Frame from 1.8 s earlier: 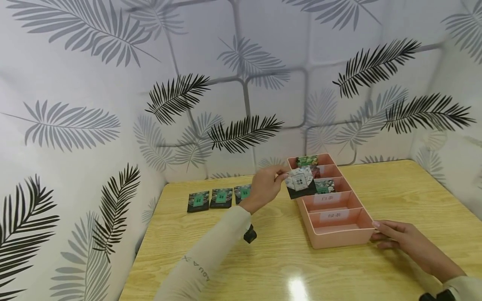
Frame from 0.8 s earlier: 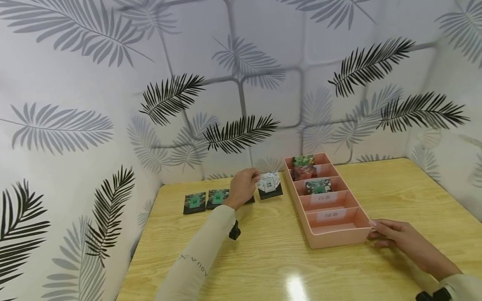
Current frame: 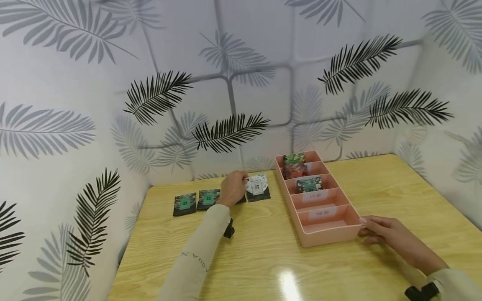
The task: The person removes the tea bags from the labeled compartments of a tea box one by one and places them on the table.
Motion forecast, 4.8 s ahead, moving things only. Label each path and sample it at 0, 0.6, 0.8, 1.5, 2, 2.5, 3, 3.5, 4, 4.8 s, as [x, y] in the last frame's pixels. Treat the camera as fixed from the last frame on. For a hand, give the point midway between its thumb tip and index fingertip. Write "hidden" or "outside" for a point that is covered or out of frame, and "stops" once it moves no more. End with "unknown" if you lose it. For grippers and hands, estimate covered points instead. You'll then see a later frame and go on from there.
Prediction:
teal and black tea bag: [309, 185] [309, 185] [309, 185] [309, 185] [309, 185] [309, 185] [309, 185] [309, 185] [319, 183] [325, 185]
left hand: [249, 177] [248, 177] [246, 177] [259, 174] [276, 173] [291, 176] [295, 184] [296, 182] [305, 181] [313, 181]

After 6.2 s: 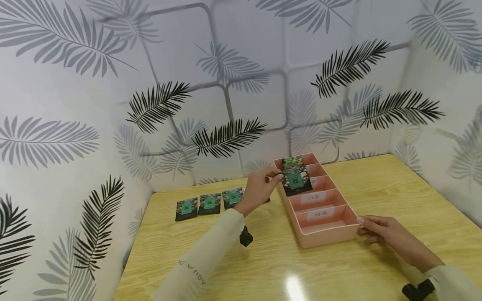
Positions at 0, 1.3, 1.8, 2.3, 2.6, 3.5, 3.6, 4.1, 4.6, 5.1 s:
teal and black tea bag: [296, 180] [227, 201] [201, 221] [186, 232] [184, 235] [180, 237] stops
left hand: [281, 173] [217, 191] [196, 206] [184, 215] [183, 219] [180, 221] [180, 221] [179, 216] [190, 206] [209, 198]

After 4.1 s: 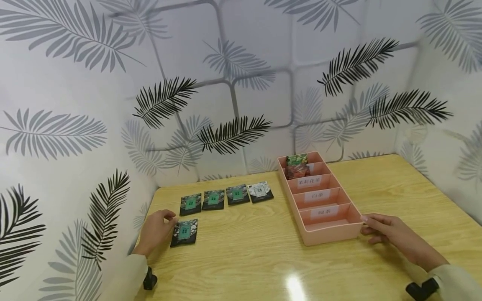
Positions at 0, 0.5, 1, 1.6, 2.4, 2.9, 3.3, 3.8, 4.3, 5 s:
left hand: [183, 212] [194, 202] [213, 194] [244, 183] [274, 175] [286, 170] [291, 169] stops

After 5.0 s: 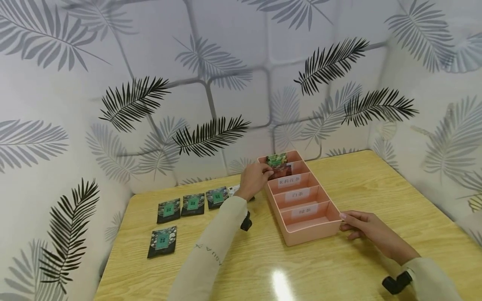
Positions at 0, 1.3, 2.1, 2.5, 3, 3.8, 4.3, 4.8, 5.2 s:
red and black tea bag: [279, 171] [272, 170] [250, 185] [243, 195] [227, 210] [198, 227] [191, 231] stops
left hand: [272, 170] [259, 162] [240, 175] [232, 183] [218, 196] [193, 212] [189, 216] stops

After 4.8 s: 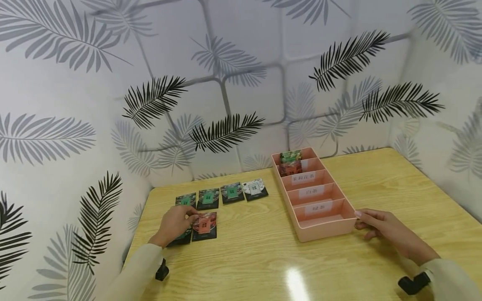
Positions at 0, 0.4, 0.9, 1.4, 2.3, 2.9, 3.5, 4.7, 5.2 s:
left hand: [204, 211] [203, 210] [202, 209] [217, 198] [258, 173] [277, 167] [282, 164] [283, 167] [288, 167]

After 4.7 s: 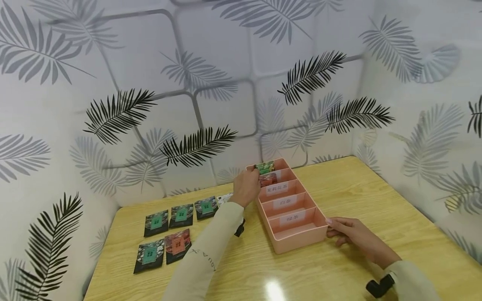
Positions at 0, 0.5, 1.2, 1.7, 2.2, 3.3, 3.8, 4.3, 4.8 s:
red and black tea bag: [267, 179] [269, 177] [272, 179] [268, 178] [261, 174] [243, 188] [229, 199] [224, 206] [215, 217]
left hand: [257, 177] [262, 177] [265, 178] [260, 174] [252, 168] [233, 178] [221, 188] [215, 194] [208, 204]

